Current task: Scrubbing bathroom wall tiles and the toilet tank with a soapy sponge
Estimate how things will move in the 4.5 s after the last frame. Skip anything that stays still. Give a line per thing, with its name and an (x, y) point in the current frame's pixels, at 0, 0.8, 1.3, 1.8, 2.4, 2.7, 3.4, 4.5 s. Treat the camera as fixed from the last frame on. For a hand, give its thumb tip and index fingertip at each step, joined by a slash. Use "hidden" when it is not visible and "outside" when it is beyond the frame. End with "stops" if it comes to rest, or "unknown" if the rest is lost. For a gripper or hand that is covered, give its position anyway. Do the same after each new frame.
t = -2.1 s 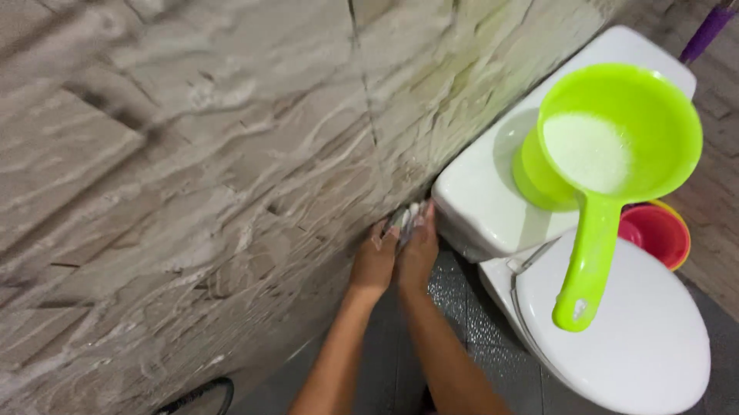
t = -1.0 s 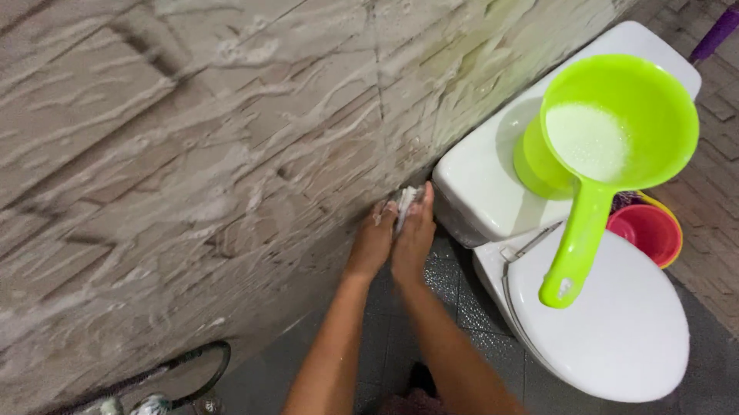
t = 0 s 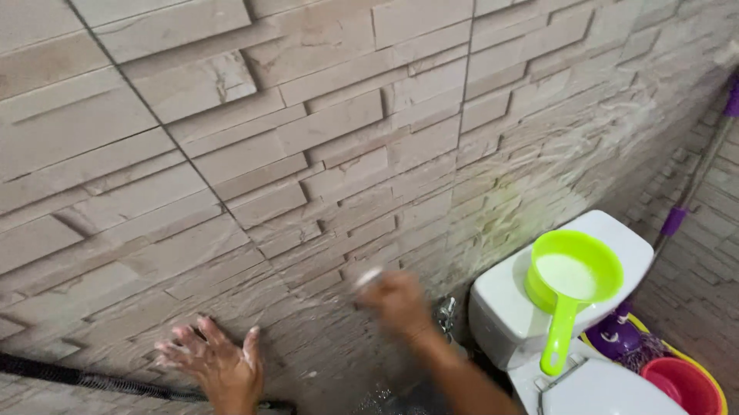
lime green plastic water dipper: (572, 278) (572, 278) (533, 282) (511, 295) (484, 310) (495, 311) (675, 354) outside
soapy scrubbing sponge: (369, 282) (365, 238) (615, 220) (630, 251) (595, 222) (599, 253) (695, 341) (682, 355)
left hand: (258, 334)/(200, 326) (341, 295)/(320, 274) (519, 309)/(513, 314) (492, 316)/(494, 341) (463, 332)/(461, 346) (473, 335)/(475, 351) (644, 351)/(618, 365) (623, 337)/(612, 309)
right hand: (368, 290)/(371, 285) (366, 238)/(381, 229) (604, 215)/(625, 198) (617, 256)/(620, 244) (582, 236)/(581, 223) (589, 254)/(589, 259) (692, 354)/(680, 337) (675, 368)/(669, 341)

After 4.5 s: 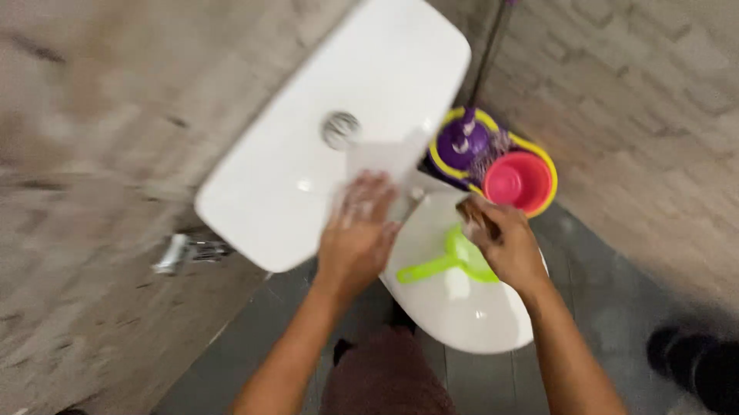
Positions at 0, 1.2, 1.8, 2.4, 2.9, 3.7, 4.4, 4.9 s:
soapy scrubbing sponge: (477, 216) outside (306, 138) (327, 211) (261, 241) (338, 223) (449, 150) (404, 156)
left hand: (402, 220)/(394, 183) (299, 182)/(264, 152) (288, 187)/(260, 156) (253, 241)/(229, 205) (123, 347)/(132, 296) (281, 235)/(275, 188) (325, 209)/(297, 164) (335, 202)/(305, 160)
right hand: (467, 231)/(468, 201) (433, 0)/outside (314, 144)/(318, 136) (312, 228)/(311, 210) (259, 267)/(246, 237) (332, 222)/(341, 208) (450, 142)/(462, 119) (402, 158)/(400, 132)

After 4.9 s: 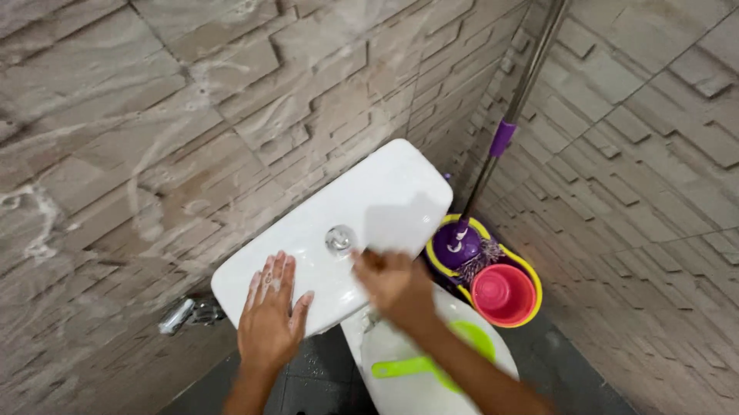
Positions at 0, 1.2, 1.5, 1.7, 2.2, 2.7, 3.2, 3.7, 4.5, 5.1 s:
soapy scrubbing sponge: (371, 262) (314, 197) (335, 199) (255, 270) (225, 366) (225, 300) (270, 248) (343, 218) (357, 232) (375, 192)
left hand: (308, 296)/(291, 257) (270, 292)/(248, 268) (265, 292)/(244, 267) (240, 307)/(199, 287) (188, 379)/(178, 348) (179, 403)/(173, 369) (187, 374)/(181, 337) (272, 307)/(251, 279) (278, 296)/(260, 269) (273, 295)/(258, 270)
right hand: (370, 263)/(369, 242) (316, 206)/(318, 194) (329, 212)/(324, 201) (265, 289)/(256, 275) (227, 372)/(212, 361) (234, 331)/(227, 311) (257, 257)/(262, 251) (335, 227)/(335, 218) (347, 238)/(340, 236) (365, 192)/(359, 195)

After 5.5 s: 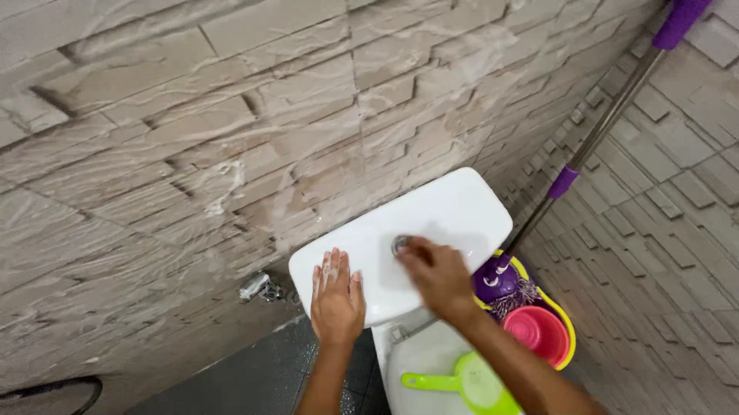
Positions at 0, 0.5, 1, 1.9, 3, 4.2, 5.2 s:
soapy scrubbing sponge: (412, 251) (408, 274) (404, 264) (394, 212) (384, 256) (454, 192) outside
left hand: (357, 272)/(344, 251) (356, 269)/(343, 250) (358, 268)/(345, 249) (355, 272)/(342, 249) (358, 270)/(343, 248) (353, 266)/(335, 241) outside
right hand: (403, 244)/(410, 249) (406, 272)/(399, 264) (402, 268)/(393, 254) (401, 219)/(397, 204) (378, 255)/(385, 246) (450, 202)/(458, 186) outside

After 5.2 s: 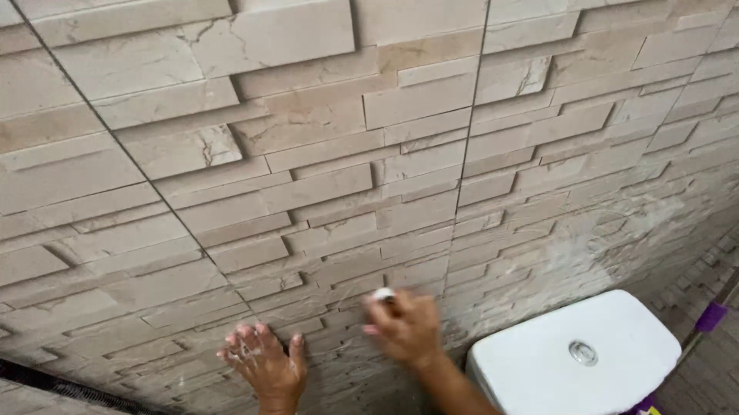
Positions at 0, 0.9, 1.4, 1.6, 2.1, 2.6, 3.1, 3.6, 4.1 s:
soapy scrubbing sponge: (386, 301) (466, 283) (618, 253) (715, 233) (699, 259) (664, 279) (580, 256) (439, 331) (392, 353)
left hand: (297, 339)/(256, 322) (419, 325)/(401, 298) (534, 385)/(533, 345) (554, 386)/(547, 348) (569, 378)/(563, 338) (584, 366)/(579, 329) (547, 351)/(539, 320) (395, 344)/(371, 331) (323, 362)/(287, 353)
right hand: (363, 330)/(367, 299) (466, 298)/(467, 283) (623, 257)/(633, 245) (735, 227)/outside (735, 237)/outside (692, 261)/(695, 267) (595, 263)/(627, 244) (446, 340)/(464, 328) (399, 365)/(411, 334)

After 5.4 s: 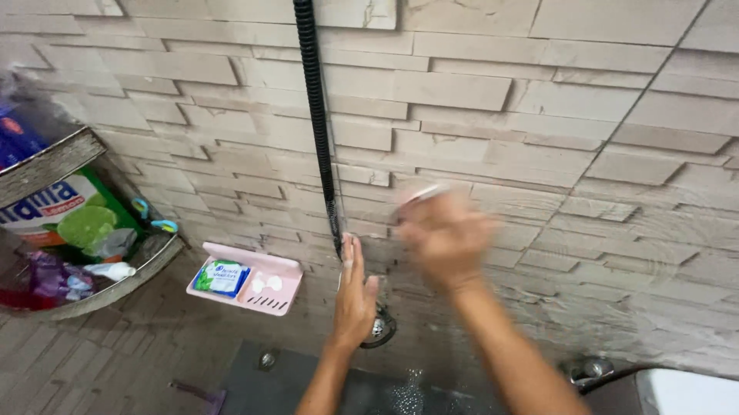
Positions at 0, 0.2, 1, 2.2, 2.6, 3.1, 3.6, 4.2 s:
soapy scrubbing sponge: (424, 201) (421, 258) (433, 291) (538, 336) (506, 352) (473, 334) (502, 314) (493, 311)
left hand: (373, 279)/(354, 240) (371, 278)/(355, 238) (390, 283)/(368, 251) (400, 413)/(380, 392) outside outside outside/(411, 408) (463, 360)/(436, 339)
right hand: (412, 232)/(432, 203) (425, 275)/(406, 261) (435, 299)/(413, 290) (538, 362)/(513, 344) (495, 374)/(472, 357) (481, 356)/(454, 344) (504, 343)/(482, 331) (495, 338)/(473, 323)

